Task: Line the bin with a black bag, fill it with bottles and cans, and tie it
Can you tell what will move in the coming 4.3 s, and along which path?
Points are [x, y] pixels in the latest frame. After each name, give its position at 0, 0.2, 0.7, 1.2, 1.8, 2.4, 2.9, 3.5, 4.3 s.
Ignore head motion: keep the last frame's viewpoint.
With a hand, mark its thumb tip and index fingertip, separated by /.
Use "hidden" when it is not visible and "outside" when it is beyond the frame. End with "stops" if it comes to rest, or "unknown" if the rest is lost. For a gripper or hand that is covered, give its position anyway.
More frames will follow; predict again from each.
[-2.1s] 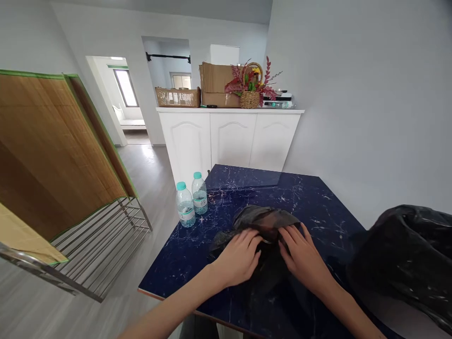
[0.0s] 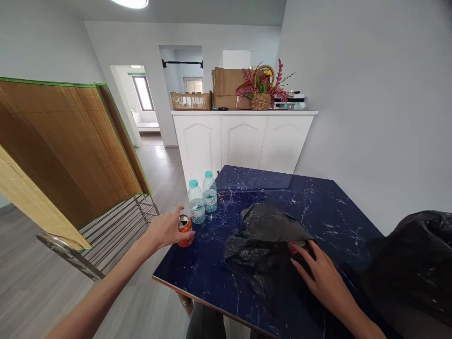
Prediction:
loose black plastic bag: [267, 245] [267, 244] [268, 246] [265, 244] [259, 268] [257, 257] [258, 255] [264, 256] [291, 247]
orange soda can: [295, 248] [295, 248] [295, 248] [284, 249] [265, 249] [169, 257] [173, 243] [181, 238] [181, 238]
left hand: [194, 231]/[184, 210] [196, 229]/[183, 202] [233, 270]/[245, 266] [261, 262]/[267, 252] [269, 255]/[260, 233] [177, 257]/[165, 240] [182, 243]/[170, 229] [236, 260]/[237, 236] [215, 191]/[221, 192]
right hand: [295, 263]/[292, 244] [299, 256]/[299, 240] [292, 241]/[299, 240] [285, 255]/[285, 243] [276, 274]/[277, 237] [283, 267]/[286, 242] [294, 265]/[296, 244] [294, 250]/[306, 237] [376, 242]/[354, 212]

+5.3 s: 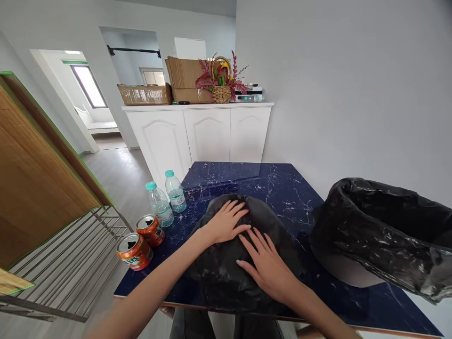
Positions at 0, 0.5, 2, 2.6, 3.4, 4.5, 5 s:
loose black plastic bag: [244, 254] [250, 256] [241, 245] [227, 257] [236, 253] [241, 247] [237, 245]
left hand: [250, 228]/[250, 214] [239, 227]/[236, 222] [213, 261]/[221, 240] [183, 313]/[196, 279] [243, 284]/[252, 256] [232, 240]/[241, 227] [236, 254]/[240, 233]
right hand: [239, 263]/[237, 236] [237, 292]/[228, 258] [224, 245]/[218, 228] [225, 296]/[217, 253] [242, 260]/[241, 233] [241, 251]/[236, 234] [243, 252]/[237, 232]

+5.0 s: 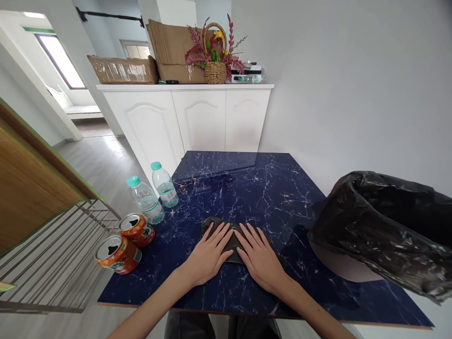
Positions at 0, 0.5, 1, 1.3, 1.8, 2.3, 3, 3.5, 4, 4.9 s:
loose black plastic bag: [232, 241] [243, 242] [276, 197] [289, 195] [293, 194] [317, 210] stops
grey plastic waste bin: [374, 231] [374, 231] [374, 231] [374, 231] [374, 231] [374, 231] [374, 231] [374, 231] [326, 227] [253, 222]
black bin liner: [385, 218] [385, 218] [385, 218] [385, 218] [385, 218] [385, 218] [385, 218] [385, 218] [332, 212] [258, 203]
left hand: [231, 254]/[235, 231] [242, 271]/[237, 263] [291, 208]/[279, 208] [310, 211]/[306, 204] [296, 210]/[295, 199] [259, 230]/[263, 215] [195, 275]/[202, 253] stops
right hand: [239, 250]/[232, 230] [278, 278]/[271, 250] [290, 264]/[282, 244] [290, 261]/[281, 243] [287, 260]/[279, 245] [291, 262]/[282, 250] [430, 287]/[420, 279] unknown

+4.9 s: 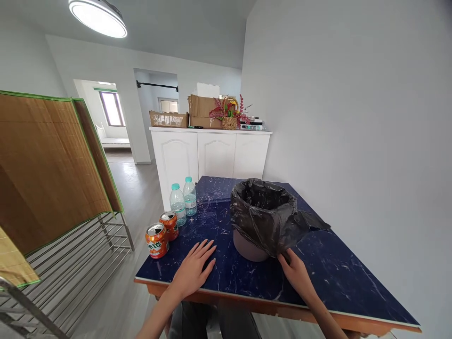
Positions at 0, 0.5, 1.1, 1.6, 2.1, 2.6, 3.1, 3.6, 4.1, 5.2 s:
clear bottle with teal cap: [190, 197] [190, 197] [192, 199] [245, 167] [248, 193] hidden hidden hidden hidden hidden
left hand: [214, 262]/[218, 246] [201, 204]/[204, 199] [200, 183]/[200, 180] [244, 146]/[244, 135] [258, 198]/[258, 193] [250, 194]/[238, 178] [235, 225]/[231, 210] [223, 236]/[226, 236] [183, 187]/[182, 183] [211, 190]/[209, 185]
right hand: [278, 251]/[274, 247] [280, 254]/[277, 250] [279, 253]/[277, 254] [280, 252]/[277, 249] [280, 251]/[276, 248] [307, 232]/[303, 229] [278, 214]/[272, 202] [269, 217]/[264, 207] [291, 222]/[286, 208] [299, 258]/[298, 254]

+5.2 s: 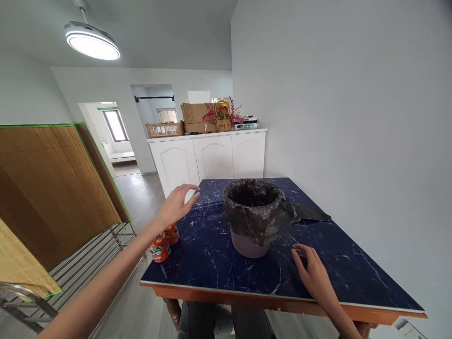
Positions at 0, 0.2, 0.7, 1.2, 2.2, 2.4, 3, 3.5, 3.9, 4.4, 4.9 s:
orange soda can: [172, 234] [171, 233] [197, 182] [249, 201] [249, 201] [249, 201] [249, 201] [249, 201] [249, 201] hidden hidden
orange soda can: [160, 247] [160, 247] [160, 247] [160, 247] [225, 180] [252, 192] [243, 211] [243, 211] [243, 211] [243, 211] hidden
grey plastic waste bin: [253, 221] [253, 221] [253, 221] [253, 221] [253, 221] [253, 221] [250, 220] [240, 235] [234, 239] stops
black bin liner: [257, 206] [257, 206] [257, 206] [257, 206] [257, 206] [257, 206] [256, 211] [244, 223] [243, 222] [243, 197] [239, 190]
left hand: [200, 195]/[200, 190] [183, 216]/[175, 209] [196, 184]/[187, 172] [223, 192]/[219, 175] [226, 182]/[213, 166] [250, 184]/[238, 168] [241, 207]/[232, 210] [229, 225]/[220, 210] [206, 206]/[209, 221] [206, 175]/[197, 177] [173, 186]/[163, 193]
right hand: [293, 253]/[294, 248] [292, 254]/[294, 249] [292, 254]/[292, 249] [293, 253]/[293, 248] [293, 253]/[294, 248] [294, 252]/[294, 247] [293, 253]/[293, 248] [289, 227]/[276, 229] [271, 197]/[269, 200] [277, 169]/[283, 172] [318, 189]/[329, 198]

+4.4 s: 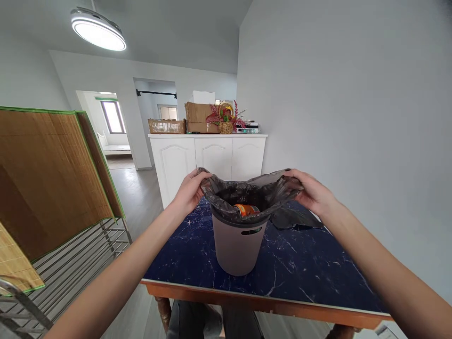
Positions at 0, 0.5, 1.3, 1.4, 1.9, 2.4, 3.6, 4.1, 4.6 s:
black bin liner: [246, 199] [244, 191] [240, 214] [241, 211] [240, 194] [238, 191] [232, 187] [235, 193] [242, 192]
left hand: [213, 175]/[204, 176] [181, 183]/[171, 189] [208, 222]/[210, 202] [210, 210]/[213, 195] [203, 170]/[211, 173] [233, 174]/[227, 177] [229, 170]/[224, 178] [240, 197]/[217, 164] [235, 190]/[229, 191]
right hand: [282, 174]/[287, 178] [320, 196]/[329, 205] [269, 227]/[264, 216] [271, 215]/[264, 208] [277, 166]/[267, 170] [244, 169]/[244, 175] [221, 200]/[218, 174] [229, 166]/[219, 177] [232, 174]/[234, 176]

